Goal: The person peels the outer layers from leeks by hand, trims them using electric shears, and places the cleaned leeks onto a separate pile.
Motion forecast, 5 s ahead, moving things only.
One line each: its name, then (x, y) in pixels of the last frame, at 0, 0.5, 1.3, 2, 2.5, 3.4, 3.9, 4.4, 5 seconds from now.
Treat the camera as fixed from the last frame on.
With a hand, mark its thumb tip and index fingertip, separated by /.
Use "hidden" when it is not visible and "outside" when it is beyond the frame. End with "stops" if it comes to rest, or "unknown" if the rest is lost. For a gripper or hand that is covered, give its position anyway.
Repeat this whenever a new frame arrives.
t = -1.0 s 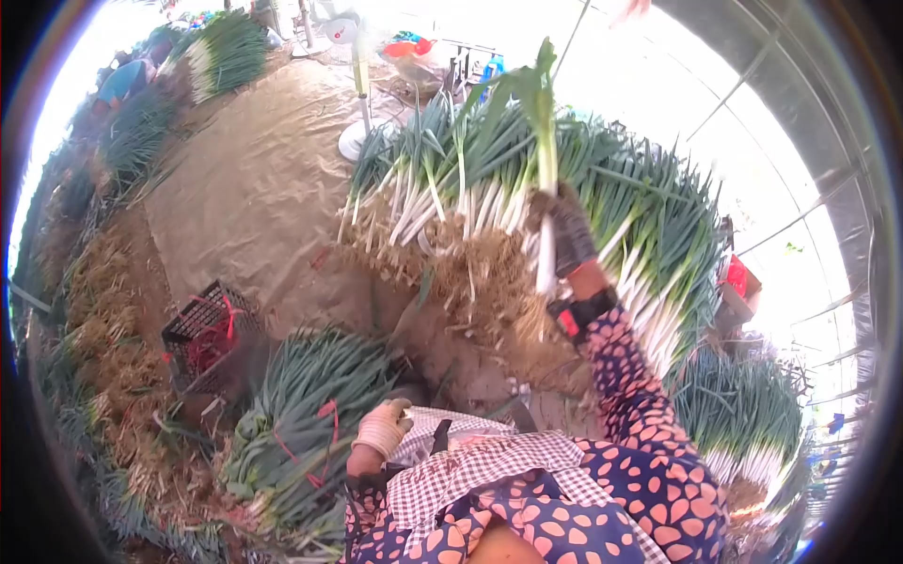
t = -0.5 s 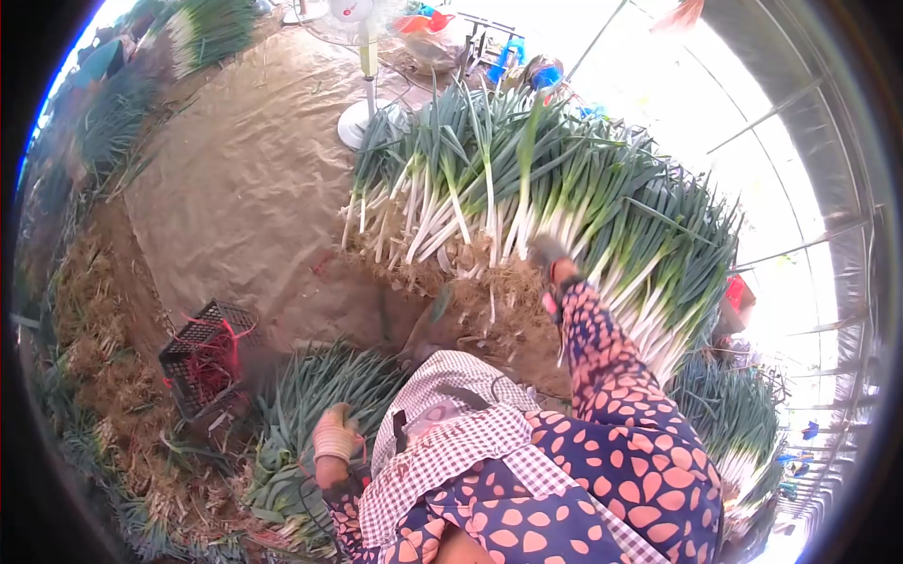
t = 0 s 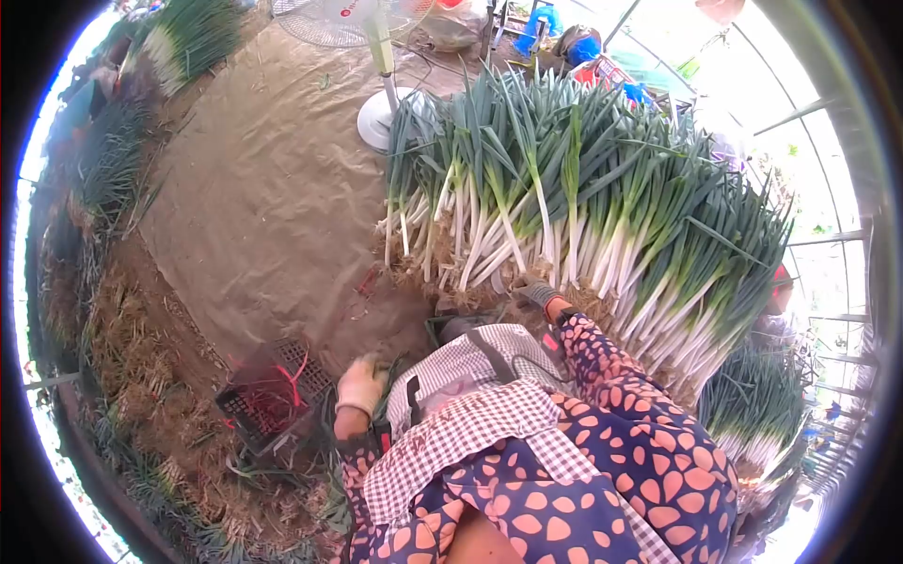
thick leek with light green leaves: (571, 197) (571, 197) (571, 197) (571, 197) (571, 197) (571, 197) (571, 197) (566, 204) (515, 173)
slender leek with dark leaves: (499, 204) (499, 204) (499, 204) (499, 204) (499, 204) (499, 204) (474, 183) (461, 171) (461, 171)
left hand: (385, 376)/(378, 360) (383, 256)/(388, 246) (383, 174)/(386, 175) (388, 160)/(379, 168) (437, 136)/(439, 140) (424, 163)/(434, 154) (433, 153)/(447, 153) (427, 158)/(441, 152) (471, 162)/(481, 158)
right hand: (512, 295)/(514, 292) (518, 292)/(519, 292) (428, 250)/(428, 252) (386, 212)/(381, 209) (419, 203)/(419, 192) (472, 203)/(487, 211) (434, 188)/(445, 198) (515, 209)/(532, 220) (484, 183)/(493, 178)

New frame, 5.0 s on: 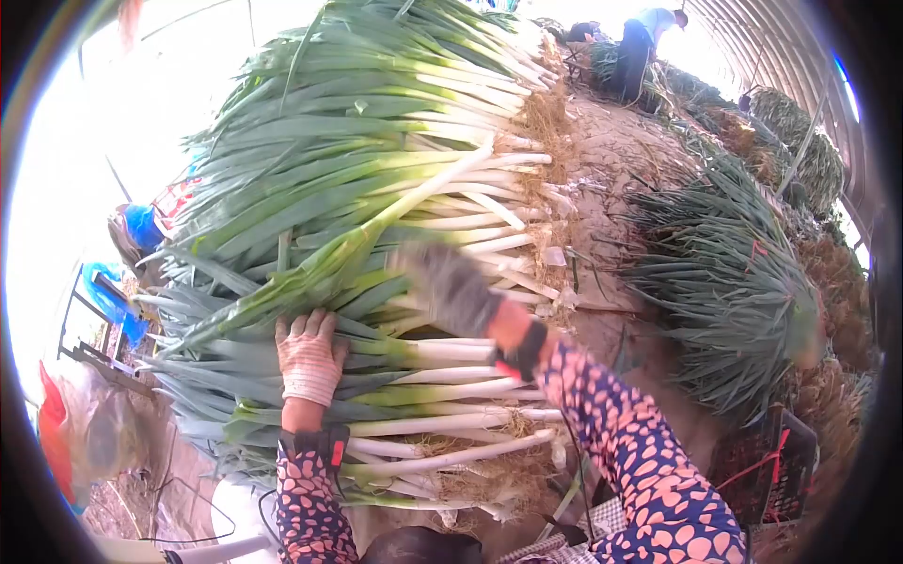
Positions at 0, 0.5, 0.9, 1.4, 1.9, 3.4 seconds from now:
thick leek with light green leaves: (360, 257) (394, 350) (394, 350) (394, 350) (394, 350) hidden
long leek with white stem: (388, 216) (386, 274) (406, 299) (421, 319) (421, 319) hidden
left hand: (344, 344)/(333, 317) (335, 349)/(319, 319) (374, 357)/(361, 288) (325, 329)/(342, 290) (316, 337)/(336, 303) (382, 283)/(385, 254)
right hand: (409, 297)/(398, 266) (435, 225)/(459, 206) (460, 293)/(460, 288) (507, 344)/(505, 326) (556, 355)/(567, 339) (517, 326)/(509, 315)

